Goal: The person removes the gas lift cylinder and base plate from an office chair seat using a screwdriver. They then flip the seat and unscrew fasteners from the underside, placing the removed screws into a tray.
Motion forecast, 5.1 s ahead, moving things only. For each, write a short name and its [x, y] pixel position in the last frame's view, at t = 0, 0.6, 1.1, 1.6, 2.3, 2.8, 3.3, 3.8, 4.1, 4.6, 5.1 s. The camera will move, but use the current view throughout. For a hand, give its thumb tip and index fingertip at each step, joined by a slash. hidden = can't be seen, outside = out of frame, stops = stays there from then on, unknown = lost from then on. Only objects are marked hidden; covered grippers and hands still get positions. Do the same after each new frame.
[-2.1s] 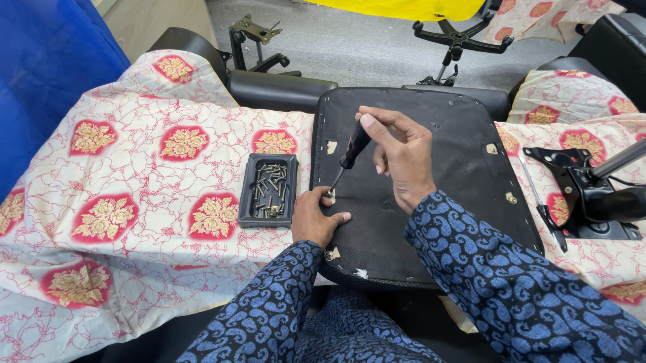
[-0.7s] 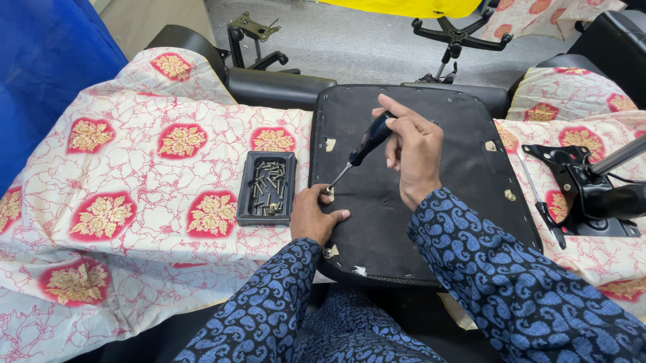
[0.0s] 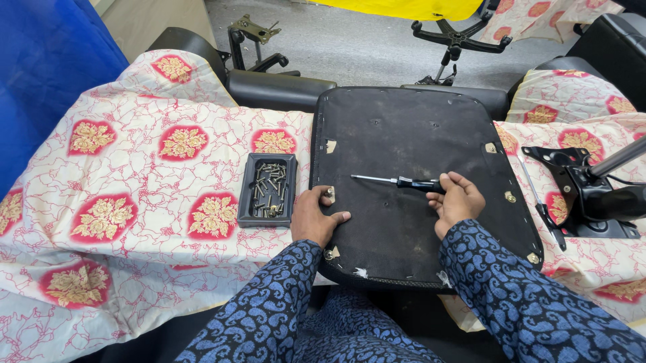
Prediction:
right hand: [444, 177]/[447, 175] [352, 182]/[355, 174] [327, 190]/[330, 188] [327, 190]/[325, 185] [327, 193]/[327, 188] [325, 190]/[322, 177] [326, 190]/[321, 180] [328, 196]/[312, 182] [328, 189]/[323, 179] [332, 196]/[311, 179] [321, 197]/[312, 179]

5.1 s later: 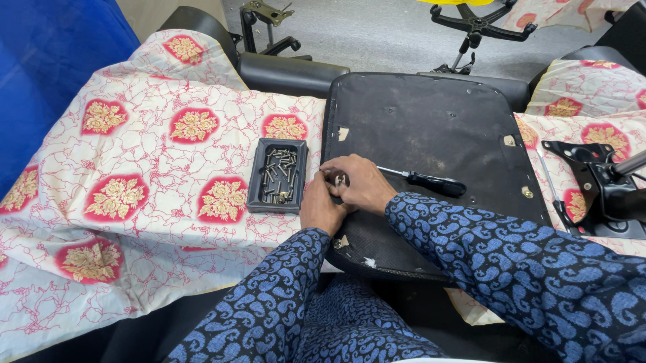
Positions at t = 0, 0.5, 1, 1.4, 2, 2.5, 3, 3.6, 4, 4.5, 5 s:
black-handled screwdriver: [417, 178] [417, 178] [417, 178] [417, 178] [417, 178] [417, 178] [417, 178] [424, 181] [417, 184] [390, 221] [393, 240]
metal screw: [340, 178] [332, 177] [335, 177] [336, 176] [337, 161] hidden hidden hidden hidden hidden hidden
left hand: [358, 205]/[329, 175] [358, 207]/[329, 175] [358, 207]/[330, 176] [358, 208]/[330, 176] [360, 208]/[331, 176] [357, 205]/[333, 191] [360, 208]/[337, 182] [356, 210]/[336, 185] [344, 244]/[329, 215] [344, 249]/[334, 230] [347, 244]/[339, 232]
right hand: [332, 186]/[323, 167] [339, 178]/[334, 164] [338, 177]/[331, 165] [340, 178]/[329, 164] [341, 163]/[334, 156] [304, 166]/[289, 149] [378, 159]/[369, 144] [435, 201]/[441, 181] [434, 169]/[444, 149] [398, 185]/[402, 153] [373, 210]/[380, 172]

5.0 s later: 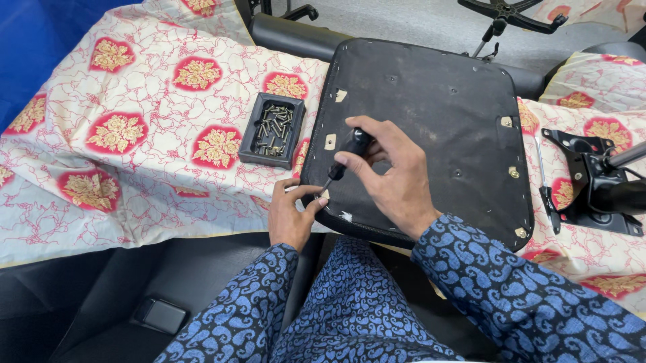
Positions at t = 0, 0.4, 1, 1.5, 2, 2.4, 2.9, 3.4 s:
black-handled screwdriver: [340, 166] [324, 161] [302, 144] [301, 147] [308, 151] [311, 152] [320, 146] [323, 147]
right hand: [342, 158]/[351, 120] [330, 174]/[323, 135] [329, 157]/[319, 135] [338, 147]/[325, 131] [341, 138]/[329, 128] [338, 135]/[329, 119] [346, 125]/[340, 110] [346, 129]/[340, 114]

